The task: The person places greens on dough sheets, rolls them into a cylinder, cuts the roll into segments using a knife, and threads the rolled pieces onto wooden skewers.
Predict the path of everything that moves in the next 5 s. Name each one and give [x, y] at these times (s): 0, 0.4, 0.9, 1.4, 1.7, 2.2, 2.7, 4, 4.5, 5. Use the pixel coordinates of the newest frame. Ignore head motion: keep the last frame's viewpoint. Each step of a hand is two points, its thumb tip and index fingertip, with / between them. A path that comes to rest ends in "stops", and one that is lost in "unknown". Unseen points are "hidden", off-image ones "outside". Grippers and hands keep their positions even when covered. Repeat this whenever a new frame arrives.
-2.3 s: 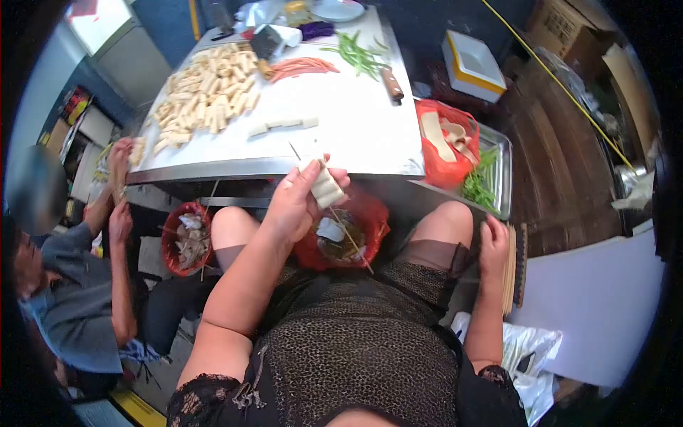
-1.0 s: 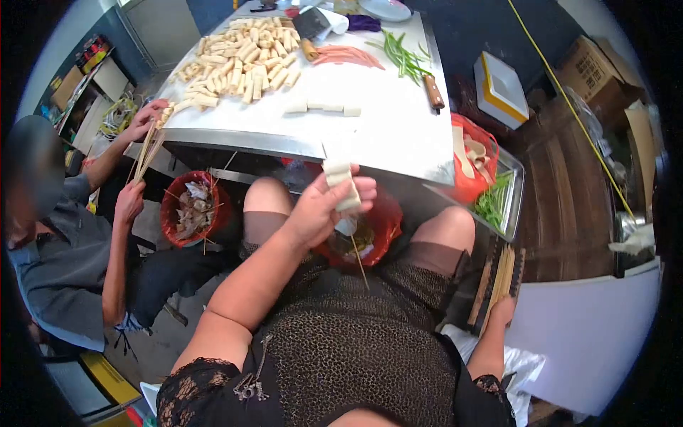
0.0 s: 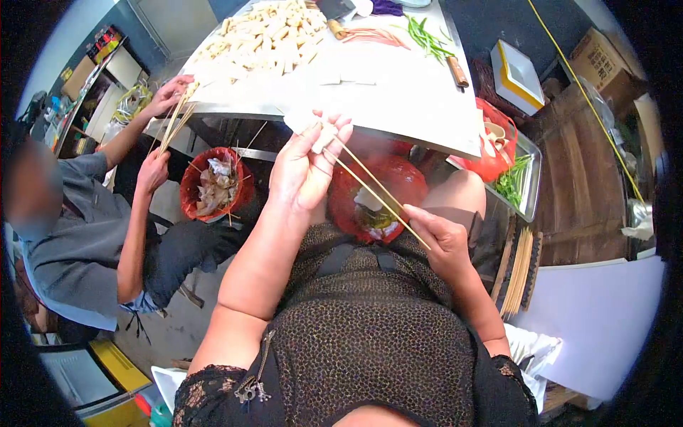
skewer of tofu skin rolls: [316, 132] [328, 125] [358, 129] [372, 139] [368, 139] [376, 143] [387, 147] [392, 171] [385, 160] [228, 291]
wooden skewer: [374, 179] [385, 180] [406, 184] [405, 180] [392, 170] [397, 170] [403, 165] [397, 166] [396, 169] [223, 270]
left hand: [313, 124]/[322, 113] [325, 118]/[332, 110] [366, 125]/[362, 111] [382, 137]/[377, 118] [354, 101]/[360, 87] [367, 112]/[372, 102] [380, 115]/[385, 104] [388, 148]/[399, 142] [385, 154]/[393, 142] [242, 304]/[222, 274]
right hand: [414, 224]/[407, 206] [425, 228]/[420, 213] [444, 235]/[437, 219] [432, 218]/[426, 202] [421, 218]/[415, 203] [424, 215]/[419, 199] [431, 207]/[426, 190] [413, 198]/[410, 189] [404, 214]/[395, 209] [344, 214]/[339, 209]

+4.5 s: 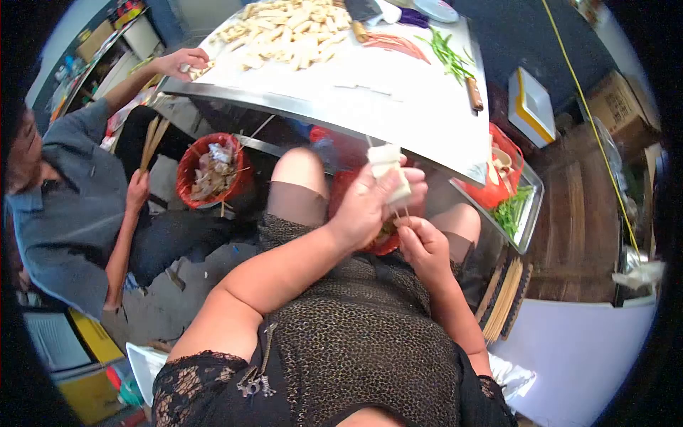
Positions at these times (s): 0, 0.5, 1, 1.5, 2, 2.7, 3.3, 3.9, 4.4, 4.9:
skewer of tofu skin rolls: [390, 176] [212, 287] [186, 411] [177, 386] [171, 376] hidden hidden hidden hidden hidden
wooden skewer: [399, 187] [209, 266] hidden hidden hidden hidden hidden hidden hidden hidden
rolled tofu skin strip: [395, 95] [395, 95] [395, 95] [395, 95] [395, 95] [395, 95] [395, 95] [402, 94] [441, 98] [442, 108]
left hand: [391, 170]/[401, 159] [224, 302]/[208, 268] [186, 405]/[187, 404] [168, 383]/[166, 381] [155, 374]/[157, 370] [171, 390]/[167, 387] [259, 257]/[264, 236] [418, 151]/[426, 143] [426, 77]/[429, 72] [432, 116]/[437, 106]
right hand: [400, 232]/[391, 226] [339, 221]/[334, 214] [314, 228]/[308, 222] [300, 221]/[295, 215] [298, 226]/[295, 219] [403, 228]/[404, 219] [405, 212]/[401, 214] [406, 95]/[407, 92] [445, 105]/[449, 103] [446, 129]/[443, 121]

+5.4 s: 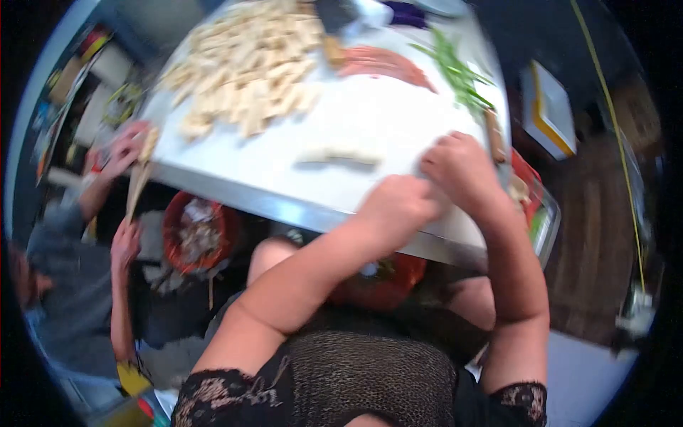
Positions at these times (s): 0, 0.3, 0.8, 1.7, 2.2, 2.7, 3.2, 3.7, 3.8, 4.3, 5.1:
rolled tofu skin strip: [436, 185] [429, 185] [442, 189] [442, 202] [433, 216] [434, 209] [441, 209] [438, 222] [437, 218] [443, 184] [439, 189]
left hand: [426, 215]/[422, 213] [423, 214]/[419, 215] [427, 211]/[425, 208] [422, 234]/[429, 225] [420, 233]/[427, 220] [426, 231]/[417, 226] [423, 228]/[433, 214] [419, 242]/[427, 230] [417, 241]/[425, 231] [422, 219]/[425, 210] [420, 221]/[422, 211]
right hand: [428, 166]/[433, 168] [425, 155]/[430, 160] [459, 171]/[457, 160] [471, 205]/[469, 195] [449, 182]/[433, 161] [444, 183]/[443, 181] [499, 380]/[478, 381] [441, 250]/[449, 230] [452, 229]/[457, 214] [455, 155]/[462, 155] [432, 229]/[439, 217]

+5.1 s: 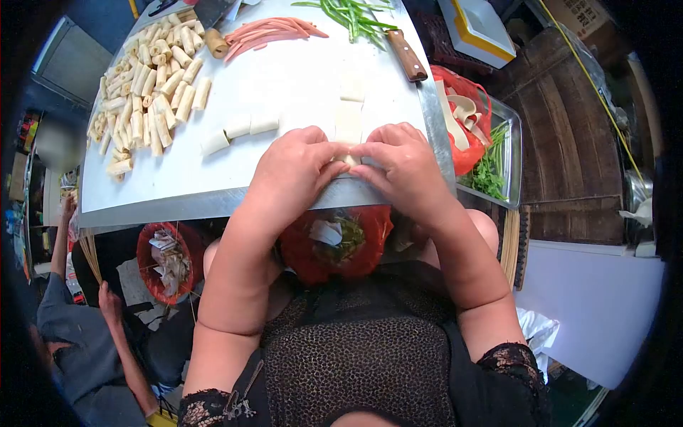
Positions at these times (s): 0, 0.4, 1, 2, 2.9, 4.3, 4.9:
rolled tofu skin strip: [349, 126] [342, 125] [338, 111] [354, 138] [358, 148] [362, 132] [345, 118]
left hand: [340, 167]/[339, 155] [340, 174]/[334, 167] [342, 166]/[334, 156] [348, 181]/[345, 169] [352, 190]/[345, 176] [356, 152]/[353, 138] [338, 131]/[340, 94]
right hand: [358, 171]/[361, 155] [356, 176]/[357, 154] [357, 167]/[354, 156] [367, 181]/[367, 174] [373, 186]/[374, 176] [375, 150]/[372, 133] [363, 123]/[356, 108]

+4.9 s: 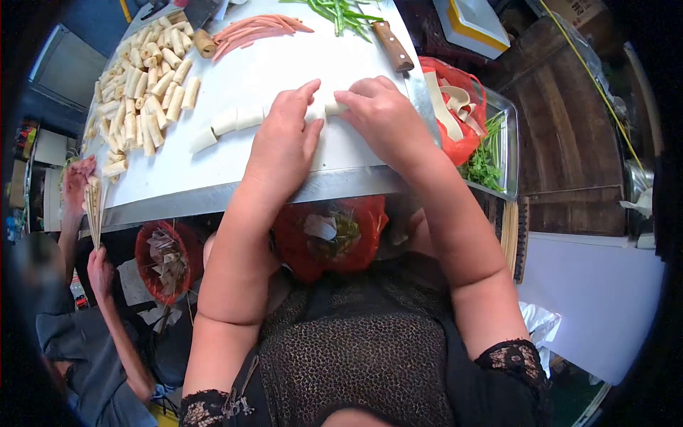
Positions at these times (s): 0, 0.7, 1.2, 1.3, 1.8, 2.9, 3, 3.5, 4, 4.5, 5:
rolled tofu skin strip: [329, 110] [341, 161] [330, 157] [327, 153] [320, 156] [325, 143] [326, 143] [327, 144] [329, 146] [328, 117] [355, 67]
wooden skewer: hidden hidden hidden hidden [510, 273] [369, 190] [371, 191] [372, 194] [367, 202] [361, 151] [393, 94]
left hand: [322, 123]/[323, 86] [330, 167]/[327, 153] [329, 157]/[317, 149] [325, 153]/[313, 147] [325, 155]/[315, 142] [330, 146]/[317, 137] [331, 145]/[317, 137] [330, 149]/[318, 139] [329, 152]/[317, 143] [331, 123]/[317, 115] [201, 67]/[173, 44]
right hand: [348, 115]/[340, 100] [496, 223]/[494, 217] [498, 256]/[500, 258] [498, 256]/[500, 258] [519, 252]/[522, 240] [407, 258]/[403, 234] [409, 257]/[404, 233] [411, 258]/[403, 233] [396, 260]/[389, 234] [387, 191]/[377, 169] [386, 111]/[387, 95]

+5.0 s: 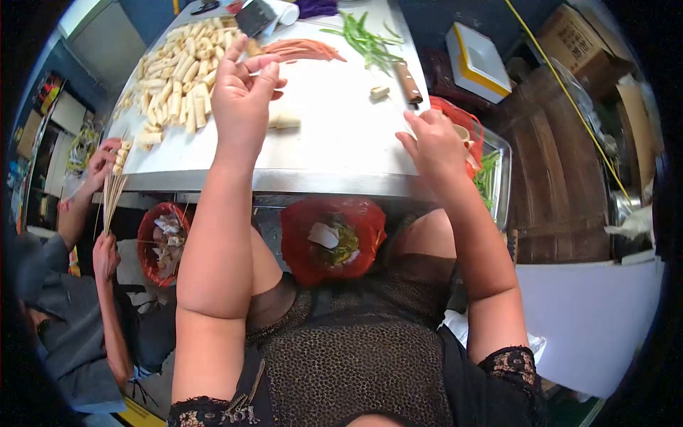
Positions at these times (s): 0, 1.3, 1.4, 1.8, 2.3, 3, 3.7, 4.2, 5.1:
rolled tofu skin strip: [286, 120] [343, 144] [345, 155] [343, 157] [343, 140] [336, 160] [337, 161] stops
left hand: [276, 66]/[252, 42] [337, 143]/[340, 131] [335, 154]/[338, 143] [333, 170]/[341, 154] [334, 153]/[332, 148] [328, 175]/[334, 155] [331, 180]/[329, 165] [330, 184]/[329, 173] [330, 169]/[329, 160]
right hand: [399, 130]/[401, 119] [358, 161]/[348, 149] [360, 159]/[351, 147] [351, 138]/[356, 130] [351, 131]/[352, 118] [347, 174]/[346, 163] [350, 176]/[351, 166] [348, 179]/[348, 164] [349, 166]/[350, 161]

